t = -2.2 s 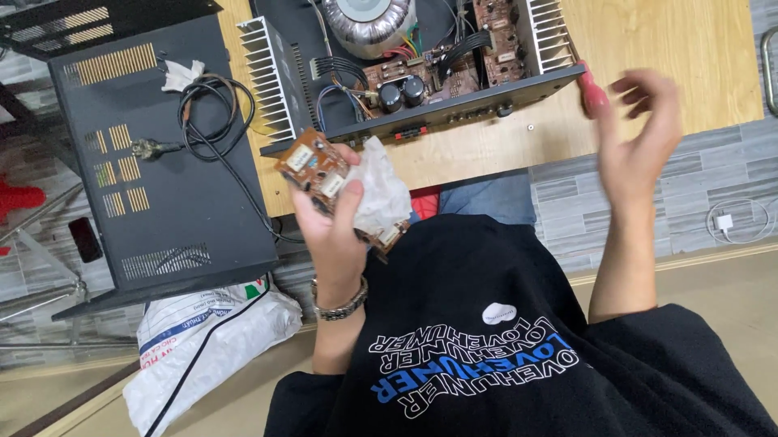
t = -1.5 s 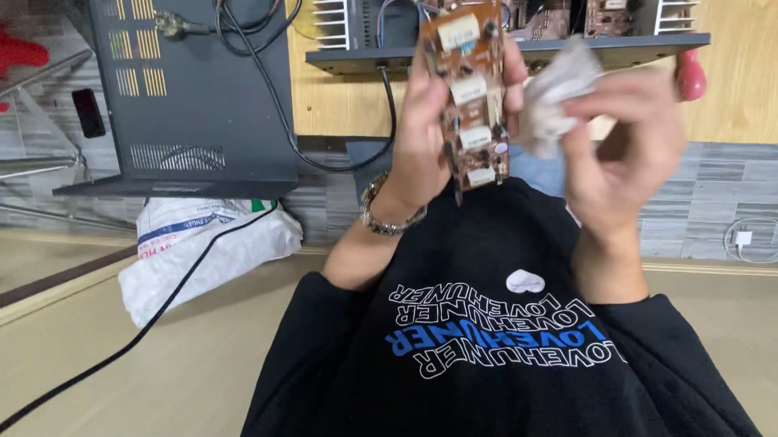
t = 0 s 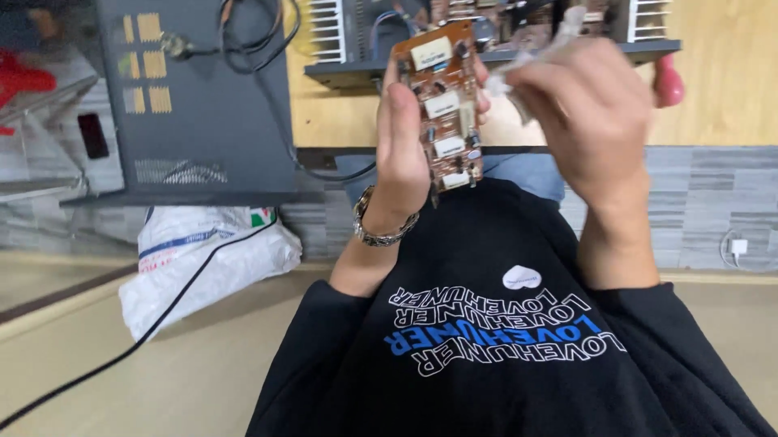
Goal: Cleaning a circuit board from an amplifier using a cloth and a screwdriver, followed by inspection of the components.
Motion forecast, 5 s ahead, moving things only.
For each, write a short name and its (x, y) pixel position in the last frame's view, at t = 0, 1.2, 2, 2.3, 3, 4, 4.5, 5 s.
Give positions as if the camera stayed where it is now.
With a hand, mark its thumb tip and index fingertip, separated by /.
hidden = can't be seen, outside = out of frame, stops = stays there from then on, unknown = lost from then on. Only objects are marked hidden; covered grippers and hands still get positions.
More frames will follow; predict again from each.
brown circuit board: (442, 109) (461, 112) (459, 113) (467, 102) (446, 108) (418, 108) (444, 102) (449, 107)
white cleaning cloth: (525, 67) (504, 142) (488, 142) (489, 137) (477, 122) (528, 105) (480, 120) (478, 138)
left hand: (399, 85)/(445, 36) (442, 97)/(472, 68) (437, 97)/(467, 58) (449, 93)/(471, 53) (421, 86)/(435, 37) (371, 77)/(411, 25) (402, 83)/(411, 27) (419, 95)/(418, 39)
right hand: (507, 77)/(514, 74) (488, 113)/(505, 101) (489, 116)/(499, 94) (491, 108)/(479, 83) (473, 106)/(479, 89) (530, 77)/(529, 60) (469, 88)/(465, 83) (479, 122)/(479, 102)

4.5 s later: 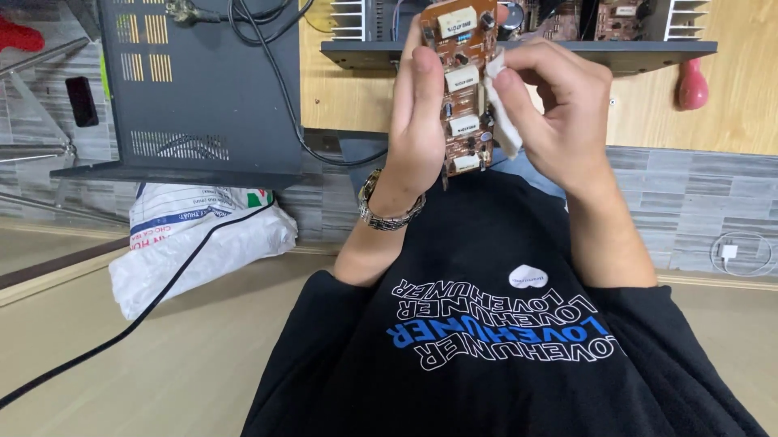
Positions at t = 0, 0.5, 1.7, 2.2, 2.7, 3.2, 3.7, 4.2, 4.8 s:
brown circuit board: (466, 87) (470, 93) (480, 93) (457, 96) (448, 92) (442, 94) (435, 91) (448, 88) (438, 76)
white cleaning cloth: (502, 109) (497, 128) (501, 135) (533, 128) (558, 114) (590, 91) (565, 108) (576, 93) (478, 123)
left hand: (423, 64)/(436, 4) (441, 78)/(443, 18) (457, 79)/(476, 36) (410, 48)/(468, 11) (383, 40)/(470, 23) (377, 39)/(452, 19) (363, 40)/(444, 23) (396, 45)/(444, 7) (410, 89)/(423, 18)
right hand: (493, 75)/(490, 68) (500, 111)/(502, 90) (505, 96)/(511, 90) (526, 84)/(526, 86) (571, 81)/(614, 51) (639, 83)/(613, 38) (574, 90)/(629, 51) (573, 98)/(595, 75) (462, 124)/(460, 108)

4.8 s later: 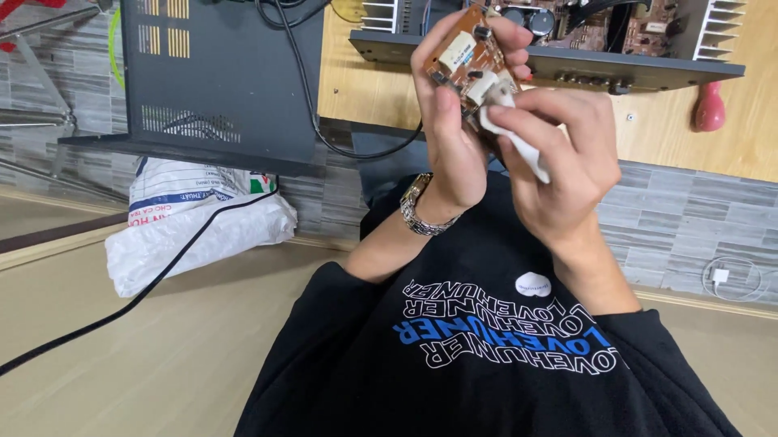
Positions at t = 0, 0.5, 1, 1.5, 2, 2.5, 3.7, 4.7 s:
brown circuit board: (477, 75) (466, 91) (453, 89) (455, 87) (462, 93) (483, 94) (486, 83) (475, 97)
white cleaning cloth: (511, 127) (495, 131) (482, 125) (493, 112) (555, 133) (634, 134) (499, 133) (487, 120)
left hand: (447, 86)/(468, 15) (437, 116)/(448, 33) (416, 112)/(434, 31) (405, 86)/(430, 19) (392, 72)/(430, 12) (416, 53)/(497, 23) (445, 77)/(466, 5) (455, 116)/(440, 39)
right hand: (492, 127)/(495, 110) (479, 153)/(485, 100) (470, 149)/(469, 98) (500, 129)/(498, 104) (588, 144)/(581, 134) (638, 126)/(664, 119) (488, 144)/(515, 128) (476, 153)/(483, 144)

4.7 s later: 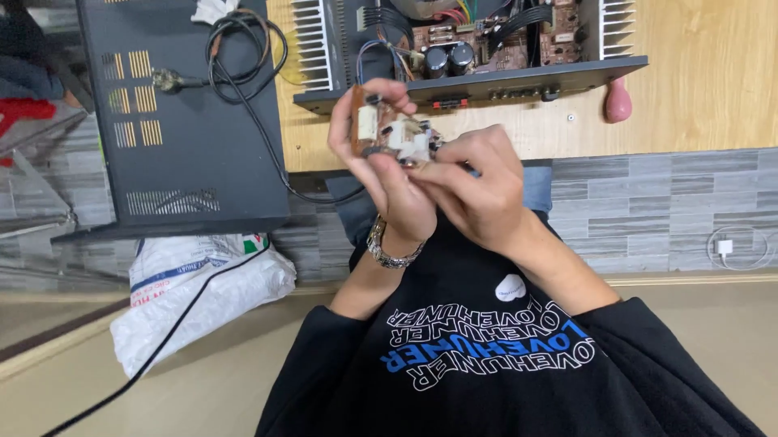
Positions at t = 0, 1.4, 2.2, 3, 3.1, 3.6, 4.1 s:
brown circuit board: (394, 134) (392, 124) (386, 124) (392, 132) (397, 134) (410, 130) (407, 122)
white cleaning cloth: (417, 148) (424, 143) (429, 145) (471, 143) (519, 138) (545, 146) (445, 165)
left hand: (376, 154)/(355, 91) (358, 133)/(370, 66) (354, 136)/(364, 72) (344, 134)/(354, 71) (341, 123)/(355, 66) (352, 99)/(409, 74) (356, 97)/(396, 64)
right hand: (415, 178)/(418, 169) (425, 175)/(419, 147) (413, 206)/(411, 135) (516, 154)/(519, 149) (566, 130)/(566, 129) (547, 131)/(600, 130) (424, 181)/(431, 160)

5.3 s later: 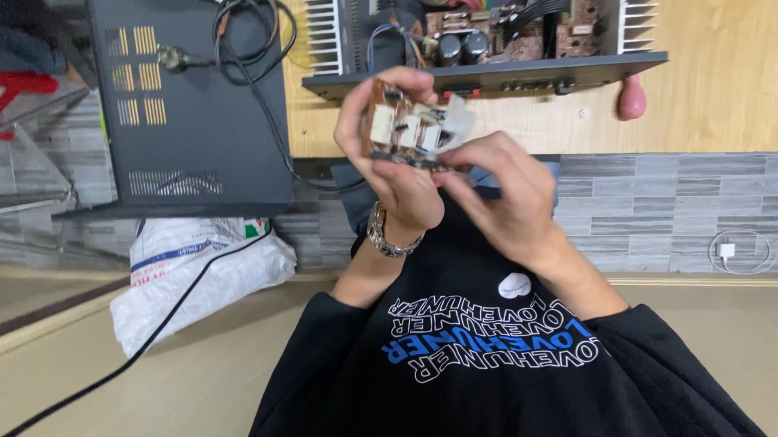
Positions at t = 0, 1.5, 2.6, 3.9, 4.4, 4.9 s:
brown circuit board: (408, 129) (398, 124) (425, 149) (403, 95) (383, 96) (371, 95)
white cleaning cloth: (455, 125) (491, 116) (489, 146) (479, 121) (462, 117) (455, 101)
red-handled screwdriver: (631, 96) (631, 96) (631, 96) (631, 96) (726, 66) (672, 234)
left hand: (378, 166)/(371, 79) (331, 103)/(380, 62) (410, 188)/(414, 107) (439, 118)/(383, 62) (422, 113)/(361, 59) (411, 111)/(370, 80)
right hand: (438, 175)/(452, 156) (509, 126)/(533, 106) (474, 144)/(474, 113) (634, 105)/(689, 68) (766, 98)/(742, 91) (739, 318)/(725, 266)

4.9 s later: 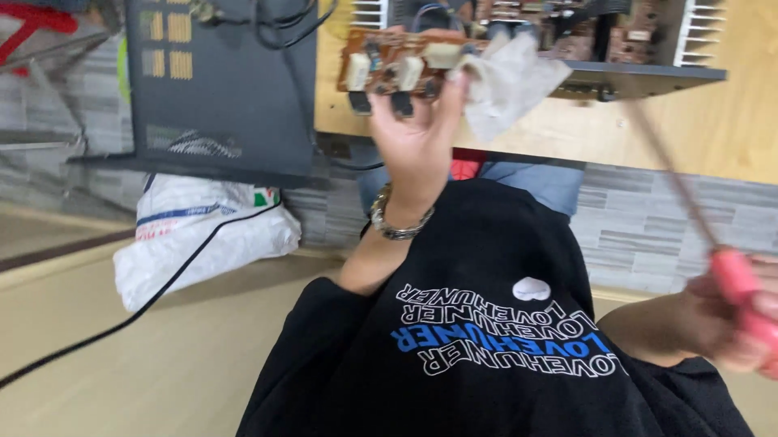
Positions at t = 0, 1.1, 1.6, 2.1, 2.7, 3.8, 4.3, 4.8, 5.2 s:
brown circuit board: (419, 67) (436, 96) (436, 78) (445, 84) (462, 90) (463, 93) (447, 95) (460, 111) (448, 88)
white cleaning cloth: (508, 83) (517, 59) (529, 49) (539, 57) (534, 76) (518, 97) (515, 108) (498, 109) (513, 103)
red-handled screwdriver: (717, 249) (585, 199) (555, 195) (493, 196) (564, 196) (558, 218) (566, 211) (548, 229) (579, 200)
left hand: (460, 88)/(420, 50) (469, 91)/(421, 68) (466, 75)/(424, 48) (477, 98)/(455, 72) (505, 101)/(472, 61) (481, 103)/(443, 77) (469, 103)/(425, 81) (484, 110)/(458, 102) (464, 95)/(433, 71)
right hand: (761, 343)/(754, 290) (581, 243)/(610, 242) (523, 276)/(525, 241) (459, 261)/(477, 254) (515, 274)/(537, 269) (556, 299)/(564, 294) (592, 299)/(592, 297) (542, 301)/(550, 301) (624, 293)/(612, 294)

